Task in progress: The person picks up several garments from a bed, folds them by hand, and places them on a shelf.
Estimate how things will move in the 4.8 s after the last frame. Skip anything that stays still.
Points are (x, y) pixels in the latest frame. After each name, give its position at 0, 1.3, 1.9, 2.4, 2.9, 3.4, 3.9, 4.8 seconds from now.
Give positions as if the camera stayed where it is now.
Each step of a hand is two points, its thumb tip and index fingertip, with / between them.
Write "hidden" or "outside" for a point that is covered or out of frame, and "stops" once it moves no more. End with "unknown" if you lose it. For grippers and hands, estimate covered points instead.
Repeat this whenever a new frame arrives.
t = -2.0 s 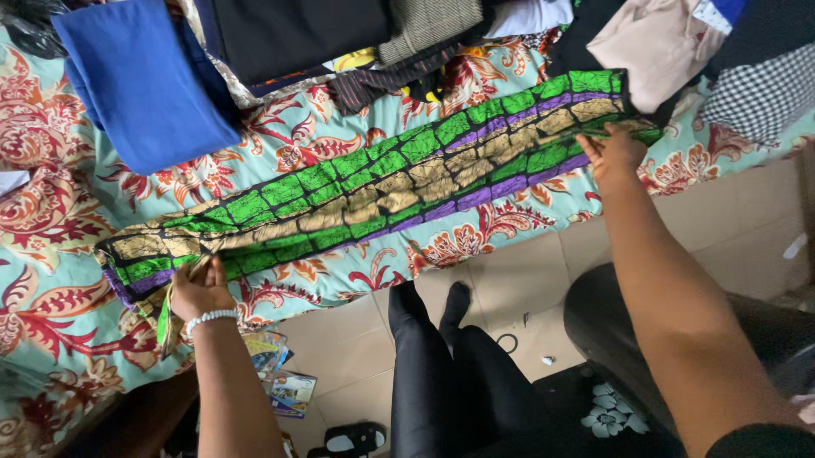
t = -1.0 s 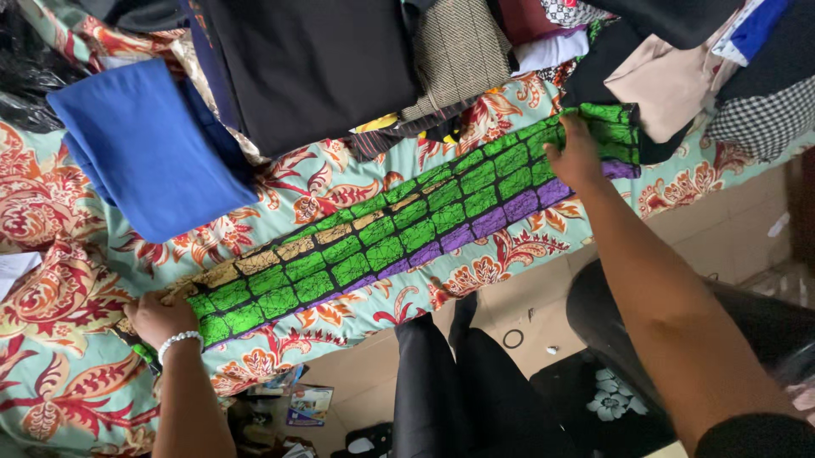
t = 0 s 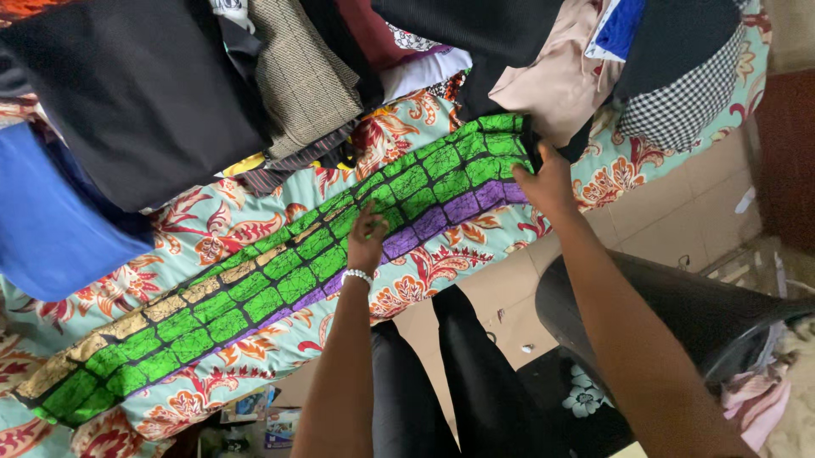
green, tan and purple patterned garment: (306, 265) (211, 302) (159, 303) (207, 295) (268, 263) (312, 240) (263, 274) (206, 298)
left hand: (386, 225)/(372, 201) (192, 315)/(187, 312) (35, 395)/(26, 395) (204, 366)/(154, 336) (266, 318)/(244, 290) (309, 276)/(293, 245) (290, 274)/(290, 257) (178, 321)/(182, 336)
right hand: (512, 165)/(527, 153) (276, 300)/(257, 275) (131, 368)/(106, 339) (223, 258)/(214, 268) (276, 256)/(276, 237) (411, 181)/(428, 160) (305, 259)/(308, 238) (204, 310)/(170, 288)

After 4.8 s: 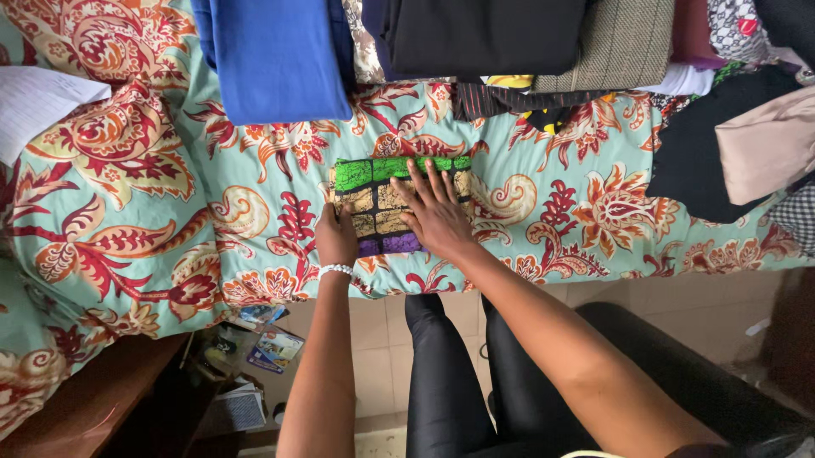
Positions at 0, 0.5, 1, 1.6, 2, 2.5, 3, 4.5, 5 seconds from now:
green, tan and purple patterned garment: (397, 204) (405, 207) (431, 197) (425, 192) (414, 191) (407, 235) outside outside outside
left hand: (350, 207)/(341, 221) (361, 202)/(333, 205) (411, 130)/(412, 119) (413, 192)/(400, 160) (384, 192)/(370, 196) (371, 245)/(355, 224) outside outside outside
right hand: (400, 214)/(391, 177) (409, 180)/(419, 147) (496, 192)/(491, 197) (444, 174)/(463, 140) (442, 196)/(462, 184) (435, 209)/(430, 185) (410, 427)/(380, 346) outside outside

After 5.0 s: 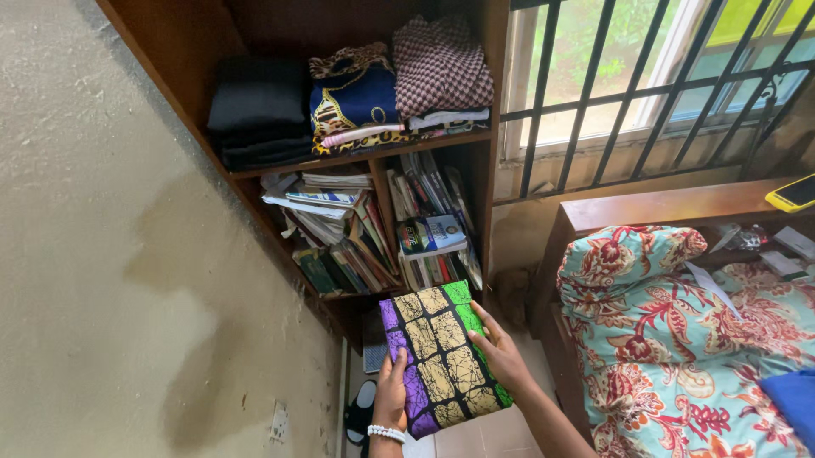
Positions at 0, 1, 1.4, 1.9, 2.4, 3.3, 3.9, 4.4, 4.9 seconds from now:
green, tan and purple patterned garment: (444, 356) (394, 247) (419, 148) (456, 91) (468, 104) (463, 98) (461, 72) (462, 72) (474, 98)
left hand: (403, 348)/(410, 340) (372, 191)/(373, 180) (371, 70)/(376, 60) (407, 31)/(407, 34) (430, 21)/(429, 4) (431, 24)/(426, 10) (438, 32)/(432, 26) (433, 34)/(429, 17) (430, 111)/(414, 73)
right hand: (470, 333)/(472, 302) (448, 166)/(447, 137) (448, 59)/(455, 25) (457, 16)/outside (429, 6)/outside (442, 19)/(455, 30) (447, 41)/(451, 23) (450, 51)/(446, 29) (472, 120)/(476, 100)

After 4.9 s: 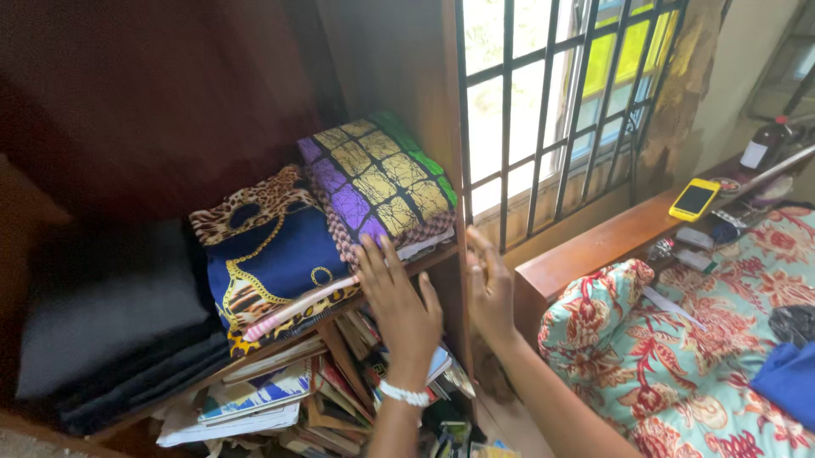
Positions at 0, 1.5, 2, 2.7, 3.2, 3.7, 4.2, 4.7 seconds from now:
left hand: (423, 273)/(384, 236) (729, 424)/(726, 388) outside outside outside outside unknown
right hand: (476, 259)/(467, 231) outside/(762, 407) outside outside unknown

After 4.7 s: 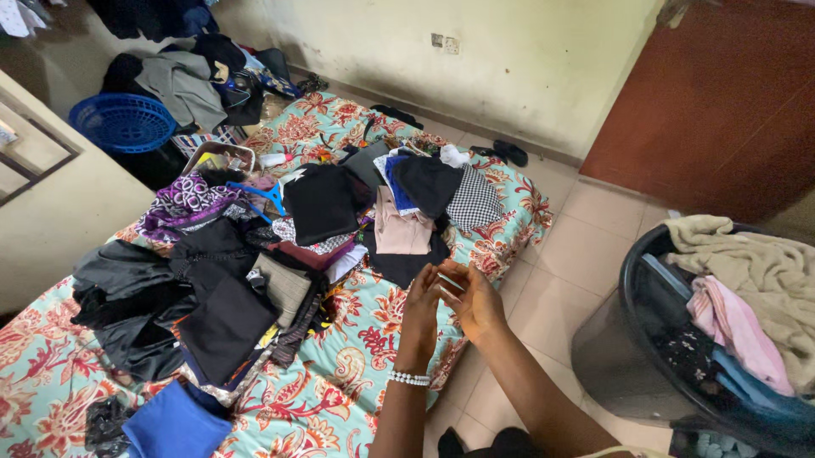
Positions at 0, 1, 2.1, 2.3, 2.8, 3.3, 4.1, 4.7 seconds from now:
royal blue textured garment: (400, 184) (400, 184) (400, 184) (400, 184) (398, 178) (395, 194) (362, 287) (385, 320)
left hand: (437, 287)/(430, 266) (397, 214)/(397, 210) (398, 211)/(395, 207) (391, 205)/(394, 206) (394, 192)/(397, 195) (397, 207)/(396, 206) (355, 300)/(358, 294) (363, 371)/(357, 375)
right hand: (474, 266)/(450, 264) (423, 200)/(410, 205) (402, 207)/(404, 209) (408, 203)/(406, 207) (416, 192)/(417, 194) (401, 213)/(403, 212) (379, 285)/(378, 280) (414, 309)/(417, 298)

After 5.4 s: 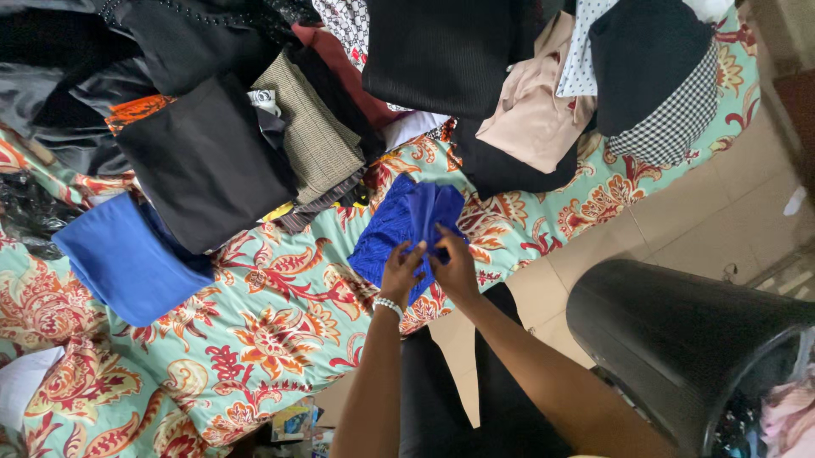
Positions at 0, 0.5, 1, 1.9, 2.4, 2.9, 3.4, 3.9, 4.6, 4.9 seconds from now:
royal blue textured garment: (407, 232) (394, 240) (359, 256) (338, 263) (318, 267) (297, 275) (339, 258) (343, 251) (400, 228) (414, 227)
left hand: (423, 248)/(415, 242) (351, 278)/(342, 264) (265, 325)/(266, 326) (217, 317)/(204, 312) (234, 295)/(212, 294) (243, 342)/(223, 328) (258, 319)/(252, 326) (299, 303)/(285, 295) (386, 229)/(363, 207) (385, 236)/(363, 214)
right hand: (429, 256)/(437, 237) (429, 248)/(434, 228) (423, 219)/(437, 201) (420, 210)/(433, 189) (372, 199)/(353, 177) (360, 205)/(350, 179) (304, 314)/(292, 293) (282, 333)/(292, 284) (448, 234)/(467, 213) (431, 241)/(443, 254)

